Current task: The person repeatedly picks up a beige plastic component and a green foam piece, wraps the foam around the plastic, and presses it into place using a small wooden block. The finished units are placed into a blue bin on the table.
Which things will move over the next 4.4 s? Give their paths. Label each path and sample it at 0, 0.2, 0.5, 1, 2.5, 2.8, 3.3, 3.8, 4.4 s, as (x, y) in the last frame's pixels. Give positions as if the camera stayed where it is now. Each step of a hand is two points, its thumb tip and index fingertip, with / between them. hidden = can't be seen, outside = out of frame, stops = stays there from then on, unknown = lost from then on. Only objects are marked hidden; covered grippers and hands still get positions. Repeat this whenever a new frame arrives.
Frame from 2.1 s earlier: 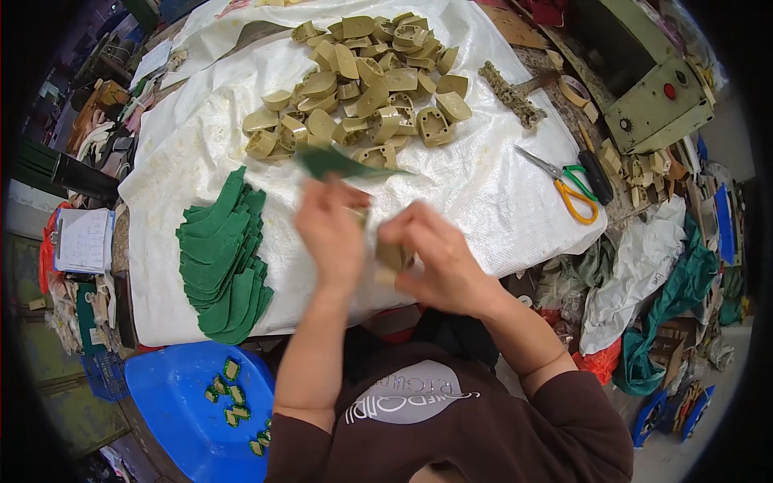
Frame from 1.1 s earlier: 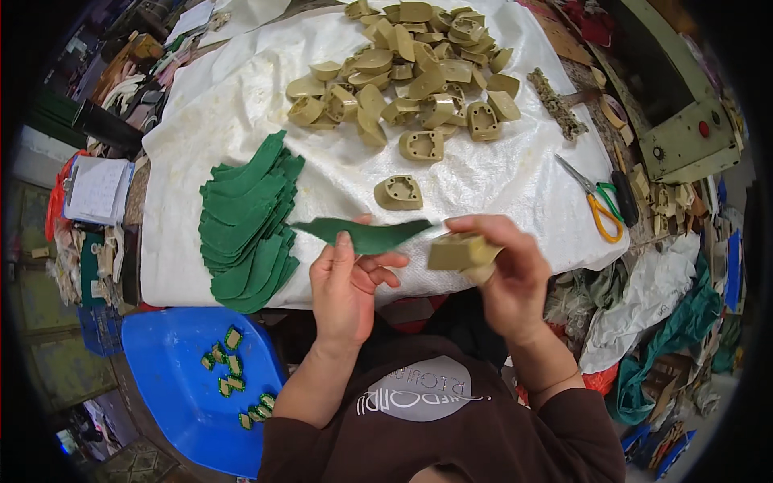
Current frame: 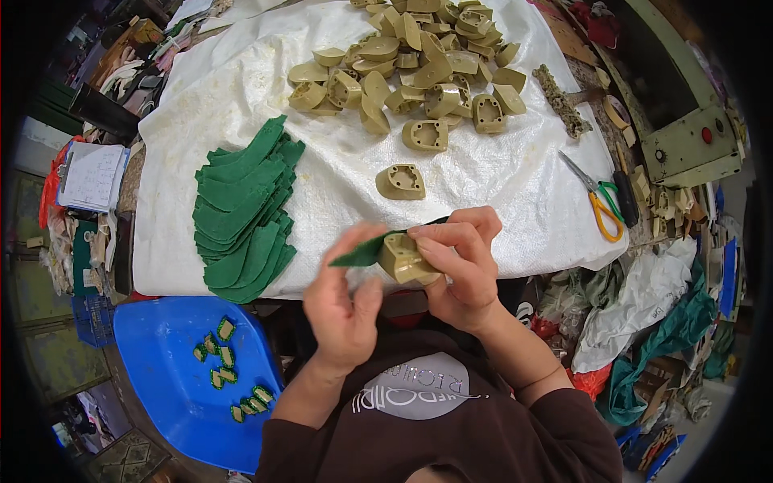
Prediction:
beige plastic heel block: (406, 257) (398, 252) (403, 256) (415, 266) (416, 263) (419, 285) (413, 268) (425, 265) (414, 277)
curved green glitter strip: (372, 249) (382, 244) (401, 241) (397, 267) (403, 250) (429, 266) (428, 257) (410, 269) (400, 256)
left hand: (360, 265)/(374, 243) (358, 259)/(367, 241) (382, 269)/(388, 247) (413, 271)/(398, 259) (407, 276)/(407, 280) (418, 289)/(405, 290) (409, 270)/(389, 263) (431, 268)/(412, 261) (402, 276)/(395, 211)
right hand: (420, 265)/(413, 245) (422, 270)/(408, 247) (426, 278)/(411, 255) (425, 281)/(407, 265) (448, 271)/(423, 249) (431, 283)/(416, 246) (436, 263)/(424, 233) (424, 271)/(436, 255) (415, 309)/(427, 231)

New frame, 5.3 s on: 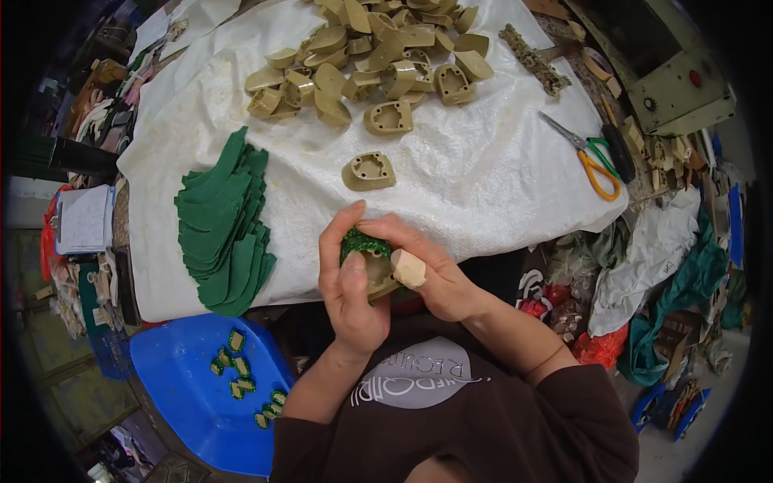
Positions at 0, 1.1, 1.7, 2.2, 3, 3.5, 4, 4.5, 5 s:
beige plastic heel block: (376, 270) (390, 267) (392, 261) (382, 252) (241, 339) (229, 348) stops
curved green glitter strip: (365, 244) (387, 285) (386, 233) (385, 217) (239, 330) (229, 342) stops
beige plastic heel block: (368, 171) (368, 171) (368, 171) (368, 171) (368, 171) (368, 171) (376, 174) (383, 176) (443, 183)
curved green glitter strip: hidden hidden hidden hidden hidden (220, 235) (254, 239) (293, 221) (329, 216)
left hand: (352, 261)/(348, 204) (385, 284)/(379, 233) (406, 268)/(370, 248) (401, 248)/(359, 241) (241, 344)/(215, 344) (226, 279)/(205, 262) (242, 285)/(212, 250) (275, 236)/(284, 197) (301, 227)/(322, 194)
right hand: (388, 269)/(356, 229) (400, 230)/(388, 240) (408, 228)/(380, 227) (391, 241)/(367, 208) (278, 215)/(251, 200) (257, 220)/(238, 223) (316, 207)/(282, 210) (401, 190)/(389, 165) (460, 197)/(436, 166)

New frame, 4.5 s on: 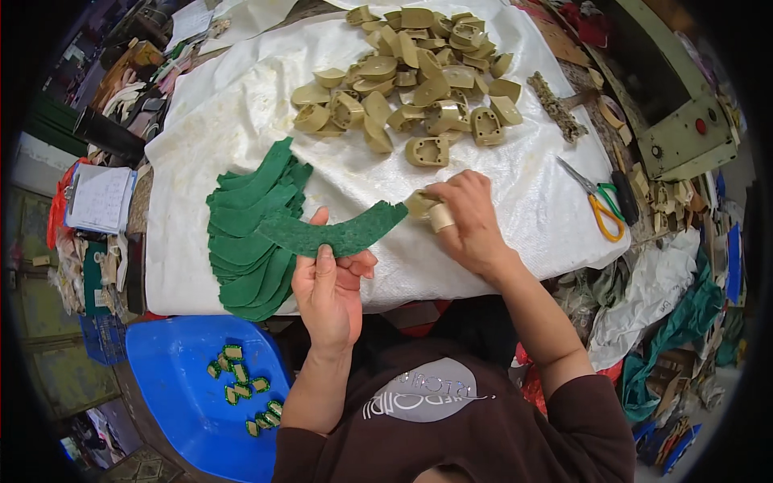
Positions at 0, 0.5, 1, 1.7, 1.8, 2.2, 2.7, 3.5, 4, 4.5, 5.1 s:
beige plastic heel block: (422, 205) (472, 217) (427, 264) (414, 269) (412, 262) (407, 266) (421, 277) (384, 275) (418, 277) (420, 292) (420, 276)
curved green glitter strip: (335, 235) (369, 236) (380, 247) (373, 268) (376, 256) (403, 255) (404, 278) (403, 242) (411, 262) (423, 274) (430, 259)
left hand: (317, 247)/(328, 212) (343, 242)/(363, 215) (369, 257)/(394, 224) (384, 284)/(397, 249) (363, 272)/(372, 238) (389, 278)/(390, 256) (407, 277)/(399, 264) (382, 284)/(371, 290) (412, 296)/(417, 291) (411, 300)/(402, 304) (412, 275)/(397, 264)
right hand: (434, 219)/(427, 196) (484, 231)/(466, 201) (445, 260)/(445, 246) (430, 265)/(422, 251) (429, 267)/(424, 251) (430, 290)/(416, 274) (437, 291)/(418, 278) (444, 271)/(440, 246) (459, 269)/(429, 259) (431, 286)/(414, 252) (438, 266)/(428, 244)

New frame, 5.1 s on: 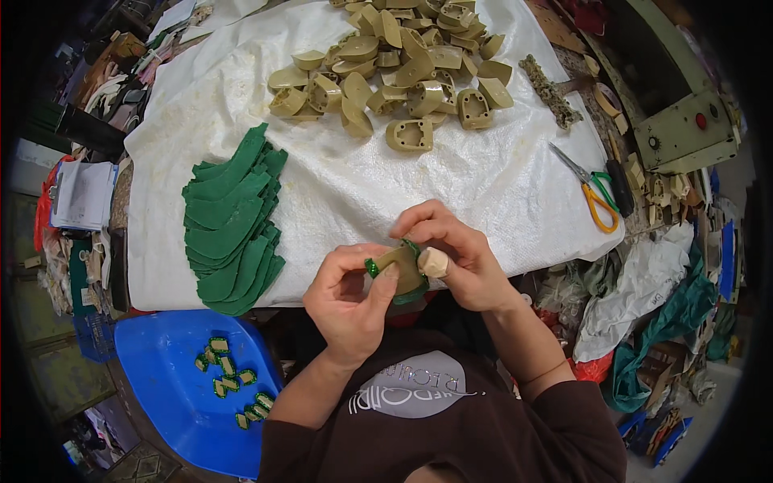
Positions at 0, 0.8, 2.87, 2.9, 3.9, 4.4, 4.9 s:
beige plastic heel block: (399, 269) (401, 266) (393, 261) (398, 258) (398, 277) (385, 263) (344, 281)
curved green glitter strip: (411, 250) (419, 262) (389, 249) (399, 246) (394, 249) (386, 231) (344, 254)
left hand: (390, 268)/(374, 255) (408, 284)/(399, 276) (420, 301)/(360, 217) (425, 291)/(371, 218) (417, 282)/(390, 258) (403, 264)/(373, 250) (361, 288)/(310, 271)
right hand: (419, 258)/(408, 234) (447, 258)/(422, 205) (396, 271)/(394, 232) (401, 271)/(396, 231) (418, 243)/(397, 247) (402, 244)/(379, 222) (358, 281)/(332, 248)

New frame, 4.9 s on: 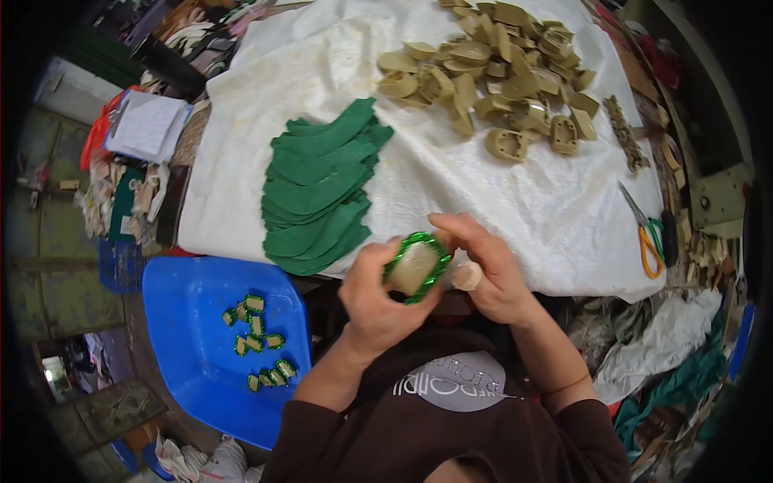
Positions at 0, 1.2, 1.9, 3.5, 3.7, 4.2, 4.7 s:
beige plastic heel block: (414, 267) (271, 322) stops
curved green glitter strip: (423, 240) (271, 326) stops
beige plastic heel block: (507, 145) (507, 145) (507, 145) (488, 267) (481, 264) (466, 248) (475, 243)
curved green glitter strip: hidden (300, 197) (403, 218) (450, 243) (447, 249) (452, 238) (467, 234)
left hand: (439, 275)/(400, 247) (304, 242)/(281, 216) (378, 214)/(409, 189) (436, 246)/(470, 226) (440, 253)/(467, 228) (424, 245)/(436, 236) (457, 260)/(456, 241)
right hand: (445, 266)/(430, 229) (328, 199)/(318, 193) (533, 167)/(522, 138) (498, 261)/(507, 253) (488, 263)/(495, 253) (488, 270)/(477, 252) (495, 263)/(482, 244)

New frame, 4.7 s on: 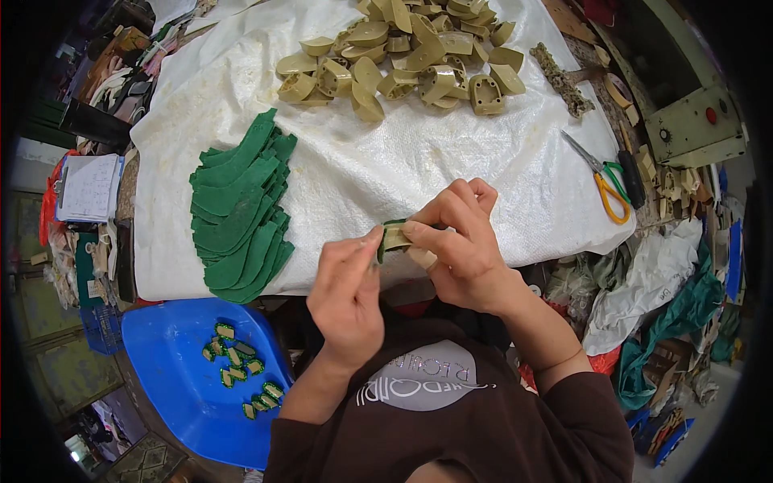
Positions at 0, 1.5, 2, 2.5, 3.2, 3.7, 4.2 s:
beige plastic heel block: (396, 237) (407, 261) (394, 260) (406, 265) (415, 250) (421, 256) (404, 266)
curved green glitter strip: (386, 228) (419, 245) (398, 241) (421, 277) (401, 257) (403, 255) (389, 238)
left hand: (378, 259)/(376, 239) (394, 277)/(401, 272) (386, 274)/(383, 276) (401, 275)/(396, 275) (421, 264)/(404, 251) (421, 288)/(420, 271) (392, 264)/(390, 212)
right hand: (428, 251)/(403, 236) (456, 249)/(427, 244) (438, 254)/(409, 236) (414, 261)/(399, 221) (418, 251)/(419, 242) (431, 274)/(413, 207) (408, 283)/(401, 234)

